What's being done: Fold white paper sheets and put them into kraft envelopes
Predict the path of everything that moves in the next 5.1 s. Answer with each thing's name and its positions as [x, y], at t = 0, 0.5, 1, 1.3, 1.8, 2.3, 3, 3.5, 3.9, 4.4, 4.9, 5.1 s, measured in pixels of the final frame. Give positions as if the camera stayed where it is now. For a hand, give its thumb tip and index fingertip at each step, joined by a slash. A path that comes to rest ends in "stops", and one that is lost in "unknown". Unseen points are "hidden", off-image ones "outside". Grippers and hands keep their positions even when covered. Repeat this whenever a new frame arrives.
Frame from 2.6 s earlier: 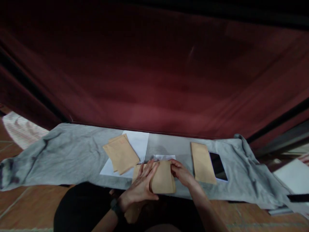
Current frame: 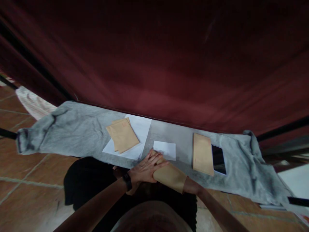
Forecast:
kraft envelope: [167, 175] [156, 166] [145, 158] [146, 157] [146, 158] [147, 159] [156, 159] [157, 160] [158, 160] [160, 147] [162, 147] [162, 145]
folded white paper: [165, 150] [165, 150] [165, 149] [166, 148] [176, 152] [176, 153] [176, 153] hidden hidden hidden hidden hidden
left hand: [157, 180]/[167, 163] [146, 169]/[154, 155] [135, 166]/[137, 150] [135, 165]/[137, 149] [137, 166]/[137, 149] [137, 168]/[139, 150] [147, 167]/[149, 150] [148, 169]/[150, 150] [148, 167]/[151, 150] [152, 158]/[149, 153] [162, 157]/[159, 156] [159, 154]/[158, 149]

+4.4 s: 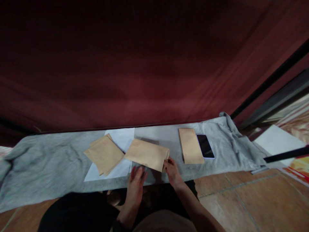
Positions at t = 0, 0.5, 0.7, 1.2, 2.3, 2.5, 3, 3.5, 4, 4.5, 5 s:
kraft envelope: [147, 155] [149, 153] [149, 152] [149, 151] [151, 152] [151, 153] [152, 154] [149, 147] stops
left hand: [141, 169]/[138, 165] [151, 165]/[149, 164] [148, 162]/[147, 157] [148, 161]/[146, 157] [148, 162]/[148, 157] stops
right hand: [162, 160]/[161, 160] [167, 162]/[165, 160] [174, 165]/[171, 160] [174, 165]/[171, 160] [174, 166]/[171, 160] [174, 165]/[171, 160] [175, 163]/[171, 160] [151, 149]/[148, 145] [152, 149]/[148, 145] [146, 145]/[144, 140] [145, 143]/[144, 136]

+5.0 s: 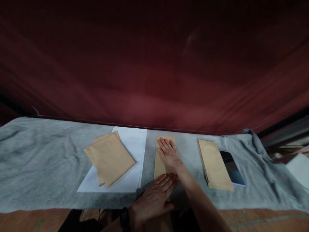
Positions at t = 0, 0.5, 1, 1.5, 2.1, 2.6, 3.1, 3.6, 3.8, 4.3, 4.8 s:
left hand: [174, 208]/[179, 183] [169, 211]/[177, 187] [164, 217]/[174, 197] [168, 155]/[170, 149] [173, 152]/[176, 144] [175, 163]/[177, 153] [175, 181]/[179, 165] [171, 187]/[179, 175] [170, 188]/[179, 179] [164, 178]/[173, 174] [160, 174]/[161, 160]
right hand: [159, 150]/[158, 141] [157, 164]/[155, 154] [159, 183]/[152, 177] [179, 155]/[174, 151] [180, 159]/[173, 154] [181, 158]/[175, 156] [181, 159]/[175, 157] [179, 163]/[173, 155] [177, 168]/[171, 158] [176, 181]/[171, 165] [178, 176]/[171, 163]

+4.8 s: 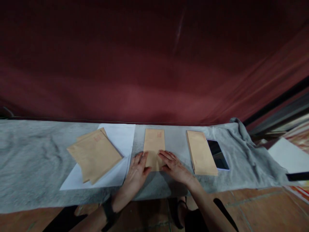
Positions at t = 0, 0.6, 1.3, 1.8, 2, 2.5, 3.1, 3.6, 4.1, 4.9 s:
kraft envelope: [154, 150] [154, 147] [159, 144] [157, 153] stops
left hand: [148, 167]/[148, 153] [150, 161]/[145, 145] [159, 161]/[158, 153] [150, 167]/[149, 155] [147, 166]/[149, 157] [164, 186]/[169, 168] [164, 201]/[170, 174] [161, 203]/[170, 175] [161, 210]/[170, 180] [159, 206]/[170, 184]
right hand: [165, 168]/[158, 155] [155, 171]/[154, 152] [166, 154]/[165, 143] [156, 161]/[152, 152] [155, 158]/[152, 149] [158, 144]/[158, 135] [156, 147]/[158, 137] [156, 153]/[157, 142] [154, 157]/[156, 145] [153, 162]/[154, 148]

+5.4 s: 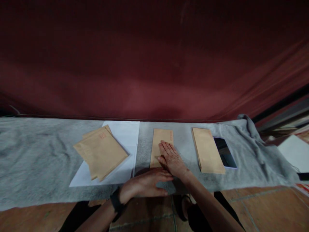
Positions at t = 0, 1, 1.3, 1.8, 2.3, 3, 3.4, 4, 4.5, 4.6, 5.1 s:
left hand: [166, 196]/[176, 182] [162, 163]/[165, 151] [162, 157]/[164, 146] [161, 158]/[165, 145] [158, 157]/[159, 144] [158, 158]/[155, 145] [161, 161]/[162, 149] [167, 172]/[170, 158] [172, 183]/[175, 166] [172, 185]/[176, 169] [174, 196]/[178, 174]
right hand: [159, 159]/[160, 145] [166, 151]/[168, 141] [167, 151]/[170, 141] [158, 159]/[162, 145] [162, 159]/[164, 146] [168, 156]/[170, 144] [170, 152]/[170, 142] [170, 149]/[169, 140] [169, 147]/[169, 138] [169, 146]/[169, 137] [168, 144]/[168, 135]

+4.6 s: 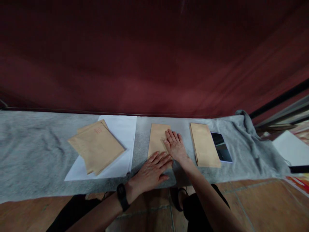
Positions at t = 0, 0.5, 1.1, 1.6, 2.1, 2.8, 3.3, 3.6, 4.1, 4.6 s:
left hand: [169, 178]/[173, 163] [170, 189]/[175, 168] [169, 196]/[175, 173] [168, 198]/[173, 179] [166, 185]/[172, 166] [166, 192]/[169, 169] [165, 198]/[168, 173] [165, 198]/[169, 174] [168, 181]/[169, 167] [163, 169]/[166, 160]
right hand: [166, 141]/[166, 132] [165, 139]/[166, 130] [162, 152]/[160, 140] [154, 173]/[148, 159] [164, 149]/[162, 138] [160, 160]/[157, 145] [156, 171]/[153, 155] [156, 173]/[151, 160] [169, 153]/[169, 145] [175, 148]/[172, 145]

